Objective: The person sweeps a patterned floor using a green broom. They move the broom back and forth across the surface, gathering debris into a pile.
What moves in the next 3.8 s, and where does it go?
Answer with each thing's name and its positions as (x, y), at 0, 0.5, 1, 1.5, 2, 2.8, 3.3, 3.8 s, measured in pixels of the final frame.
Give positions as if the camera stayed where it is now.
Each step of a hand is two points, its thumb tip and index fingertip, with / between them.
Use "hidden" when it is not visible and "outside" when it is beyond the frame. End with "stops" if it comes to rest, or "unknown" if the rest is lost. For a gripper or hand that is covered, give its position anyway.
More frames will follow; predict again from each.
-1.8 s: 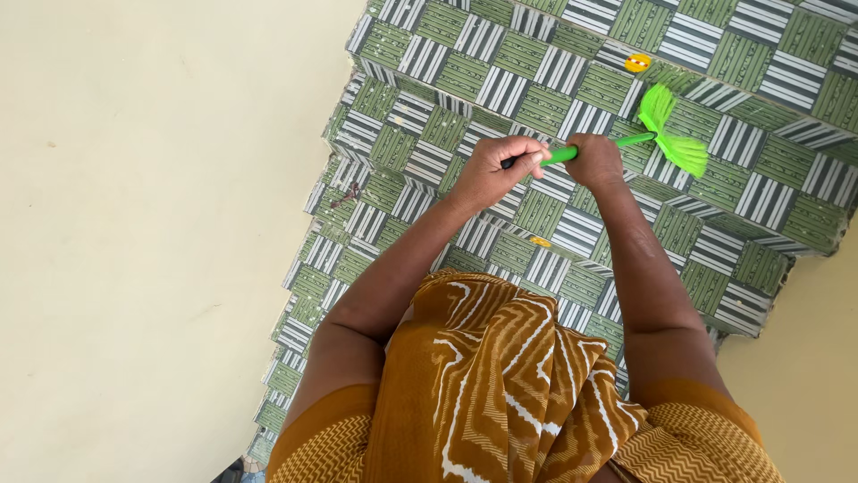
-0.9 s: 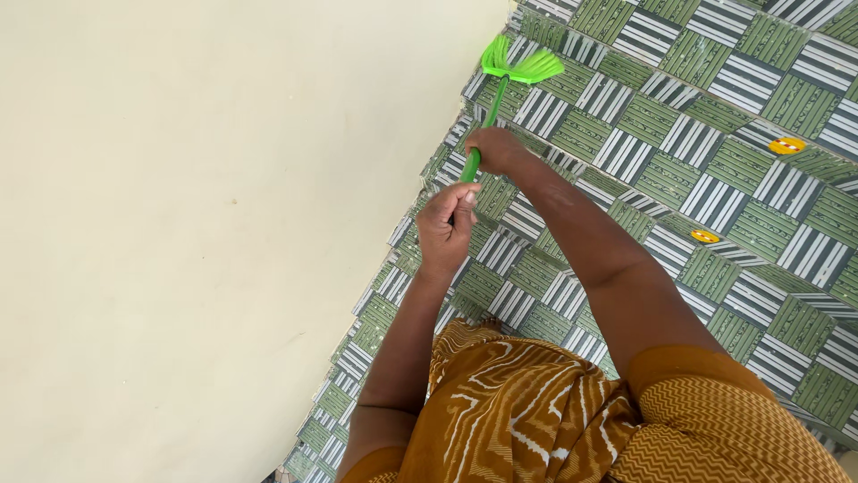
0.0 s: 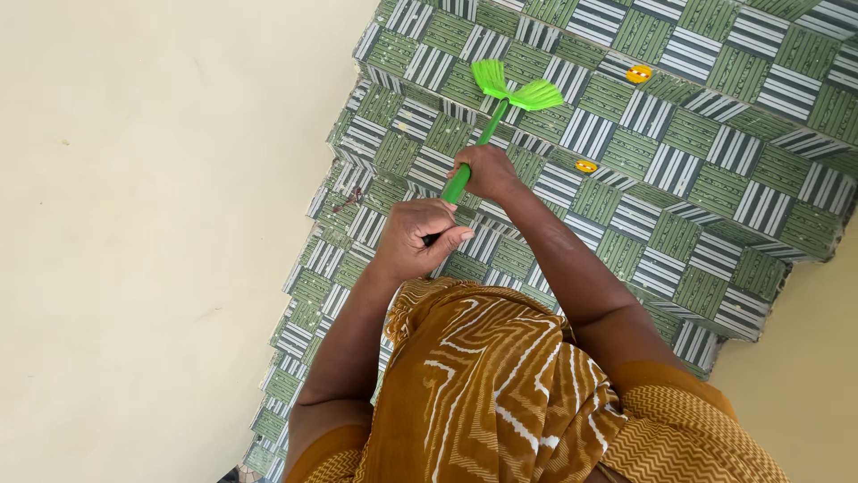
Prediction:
green broom: (493, 122) (662, 200) (652, 236) (517, 195) (393, 143) (478, 192) (650, 237) (659, 245)
left hand: (473, 232)/(439, 241) (542, 196)/(537, 228) (568, 205)/(560, 229) (444, 217)/(450, 240) (450, 222)/(429, 249) (392, 178)/(380, 210) (555, 204)/(551, 204) (571, 233)/(574, 226)
right hand: (446, 178)/(462, 174) (582, 216)/(586, 212) (581, 235)/(585, 235) (467, 220)/(467, 212) (400, 191)/(395, 177) (424, 222)/(432, 214) (575, 227)/(589, 225) (595, 235)/(608, 232)

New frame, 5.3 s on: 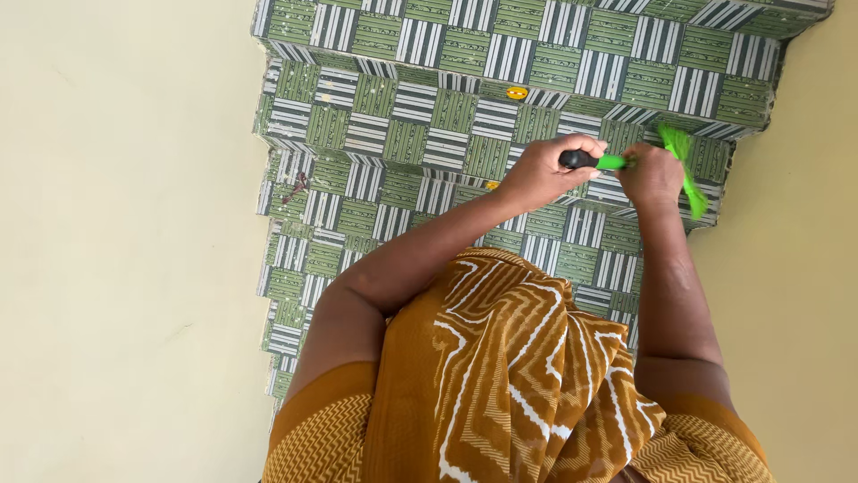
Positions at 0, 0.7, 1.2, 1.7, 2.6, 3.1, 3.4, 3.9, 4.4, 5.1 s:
green broom: (613, 162) (607, 172) (448, 165) (313, 120) (317, 144) (330, 218) (370, 137) (407, 183) (459, 135) (483, 151)
left hand: (596, 173)/(598, 151) (526, 174)/(527, 170) (365, 173)/(363, 176) (333, 174)/(320, 181) (362, 199)/(334, 195) (305, 219)/(282, 240) (409, 185)/(386, 189) (429, 180)/(400, 198) (542, 187)/(517, 179) (646, 210)/(598, 198)
right hand: (616, 168)/(626, 158) (548, 176)/(566, 173) (406, 180)/(412, 166) (332, 132)/(333, 139) (344, 166)/(345, 167) (342, 206)/(348, 197) (393, 155)/(401, 145) (423, 196)/(433, 195) (515, 141)/(497, 143) (557, 145)/(542, 143)

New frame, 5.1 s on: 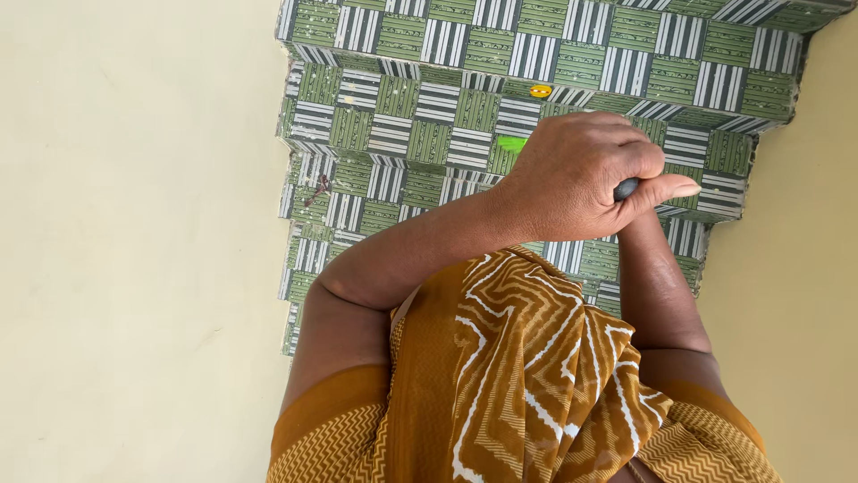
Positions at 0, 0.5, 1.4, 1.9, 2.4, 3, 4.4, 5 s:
green broom: (516, 145) (576, 156) (603, 178) (536, 171) (738, 147) (667, 165) (724, 159) (602, 168)
left hand: (684, 197)/(634, 188) (621, 236)/(580, 234) (511, 134)/(503, 170) (568, 215)/(517, 207) (642, 150)/(650, 123) (587, 164)/(596, 154) (630, 140)/(643, 126) (517, 145)/(525, 142)
right hand: (587, 141)/(571, 139) (559, 190)/(557, 191) (533, 185)/(543, 182) (494, 194)/(496, 182) (658, 158)/(668, 155) (602, 170)/(619, 160) (642, 159)/(654, 155) (541, 173)/(548, 163)

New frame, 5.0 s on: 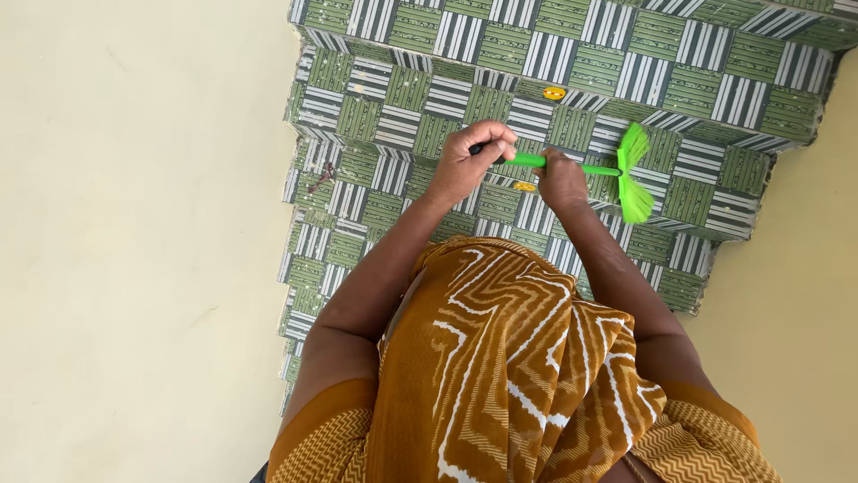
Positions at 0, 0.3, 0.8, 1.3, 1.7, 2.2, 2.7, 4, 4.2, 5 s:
green broom: (594, 170) (482, 150) (352, 158) (548, 165) (776, 120) (675, 97) (487, 60) (405, 110) (462, 128) (583, 216)
left hand: (504, 145)/(512, 142) (389, 146)/(398, 142) (381, 184)/(387, 179) (387, 288)/(394, 276) (660, 111)/(668, 88) (582, 103)/(581, 96) (359, 111)/(359, 109) (366, 223)/(346, 224) (402, 232)/(384, 226) (476, 203)/(480, 196)
right hand: (535, 170)/(543, 160) (437, 164)/(437, 150) (350, 193)/(354, 187) (488, 199)/(488, 191) (683, 115)/(704, 107) (604, 106)/(617, 98) (434, 101)/(439, 91) (394, 165)/(397, 160) (439, 175)/(439, 170) (516, 211)/(525, 207)

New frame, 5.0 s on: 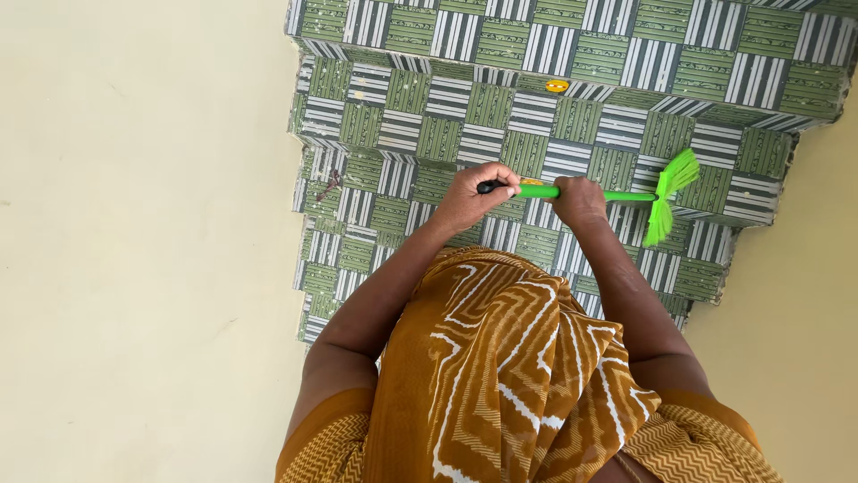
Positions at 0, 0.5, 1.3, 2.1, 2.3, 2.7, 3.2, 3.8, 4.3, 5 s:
green broom: (617, 196) (480, 183) (658, 168) (652, 161) (605, 157) (460, 138) (483, 180) (633, 191) (515, 151) (367, 74)
left hand: (513, 189)/(517, 181) (348, 193)/(348, 185) (532, 168)/(539, 161) (571, 162)/(571, 157) (512, 152)/(512, 150) (397, 173)/(391, 160) (403, 286)/(395, 257) (558, 235)/(566, 221) (453, 201)/(450, 190) (435, 152)/(415, 123)
right hand: (545, 196)/(553, 193) (408, 210)/(422, 203) (581, 174)/(590, 171) (594, 167)/(603, 157) (542, 162)/(553, 153) (418, 163)/(419, 150) (458, 210)/(451, 193) (575, 201)/(584, 198) (465, 174)/(473, 169) (391, 118)/(391, 115)

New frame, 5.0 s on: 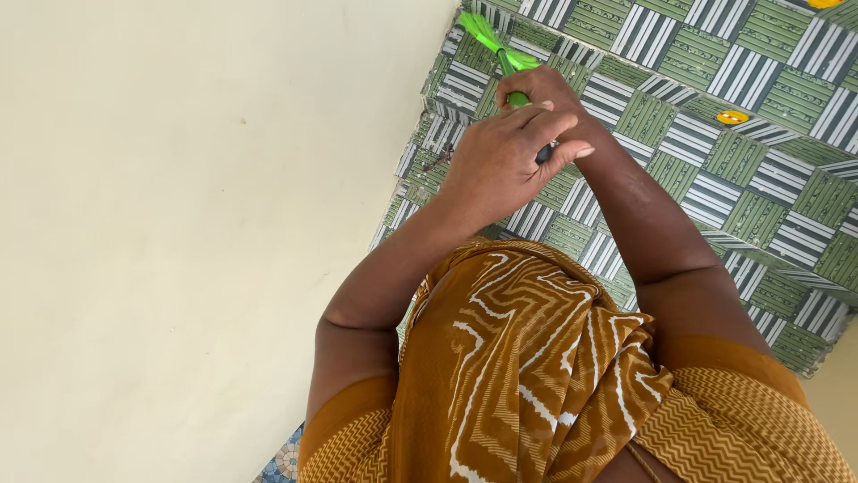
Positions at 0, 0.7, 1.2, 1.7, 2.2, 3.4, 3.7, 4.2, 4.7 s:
green broom: (507, 66) (477, 86) (480, 109) (422, 172) (619, 131) (651, 120) (649, 128) (648, 127) (616, 146)
left hand: (579, 150)/(561, 119) (631, 151)/(594, 132) (549, 163)/(529, 158) (563, 176)/(562, 144) (625, 212)/(638, 186) (666, 187)/(689, 152) (647, 201)/(667, 176) (637, 206)/(654, 183) (585, 193)/(610, 171)
right hand: (507, 114)/(507, 110) (506, 114)/(499, 115) (482, 155)/(483, 154) (476, 207)/(473, 203) (582, 183)/(585, 173) (616, 154)/(622, 146) (611, 158)/(612, 156) (600, 168)/(610, 156) (557, 186)/(569, 178)

